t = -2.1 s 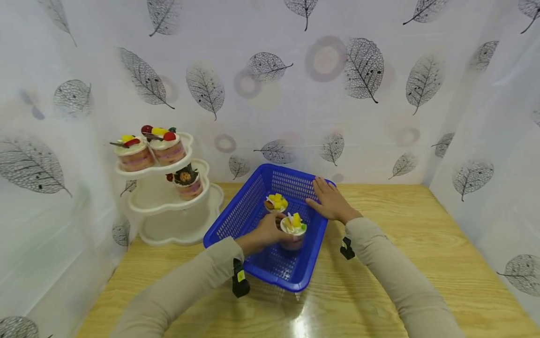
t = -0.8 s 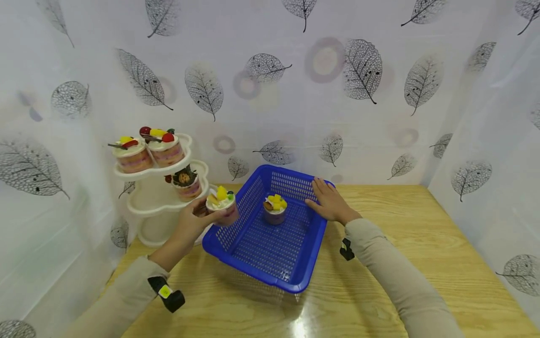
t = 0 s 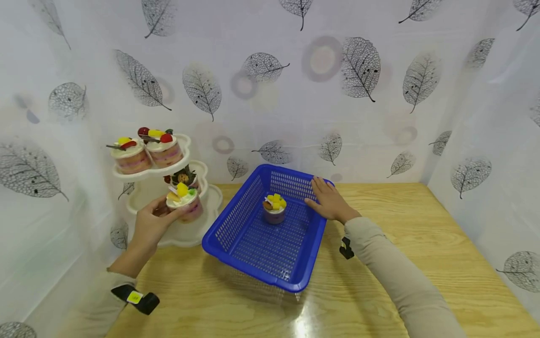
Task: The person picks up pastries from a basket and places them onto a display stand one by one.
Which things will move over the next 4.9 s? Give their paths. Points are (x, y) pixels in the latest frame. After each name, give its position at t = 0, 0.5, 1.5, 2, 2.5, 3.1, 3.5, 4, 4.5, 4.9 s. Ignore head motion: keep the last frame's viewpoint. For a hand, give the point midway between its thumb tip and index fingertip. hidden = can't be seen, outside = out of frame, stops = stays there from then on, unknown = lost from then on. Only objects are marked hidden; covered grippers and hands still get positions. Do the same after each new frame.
pastry cup with yellow and green topping: (184, 202) (161, 200) (142, 194) (146, 195) stops
left hand: (176, 201) (154, 198) (137, 190) (141, 191) (140, 191) (136, 204) (171, 213) (229, 194) (262, 176) (265, 183)

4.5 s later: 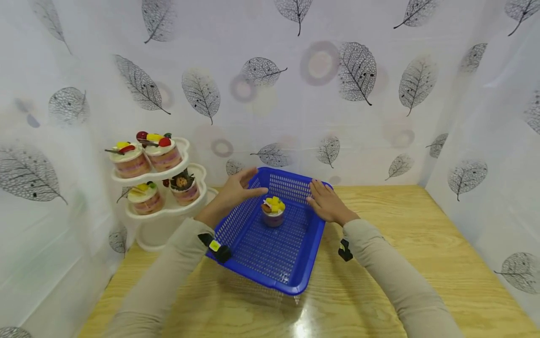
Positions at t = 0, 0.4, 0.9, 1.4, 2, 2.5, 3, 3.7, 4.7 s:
pastry cup with yellow fruit and brown cookie: (273, 211) (273, 211) (273, 211) (273, 211) (272, 212) (274, 214) (272, 208) (252, 194) (202, 203)
left hand: (261, 178) (264, 185) (264, 206) (268, 209) (270, 211) (271, 211) (269, 205) (249, 193) (195, 201)

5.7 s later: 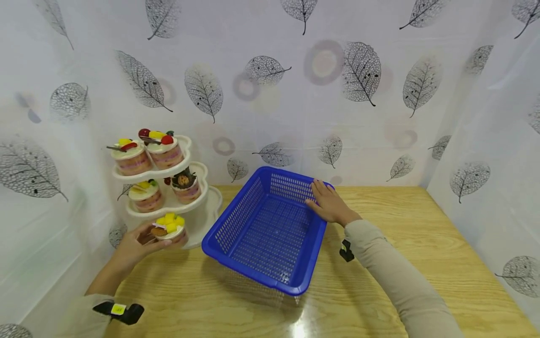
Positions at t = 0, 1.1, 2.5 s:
pastry cup with yellow fruit and brown cookie: (170, 231) (153, 230) (156, 228)
left hand: (164, 229) (150, 227) (154, 230)

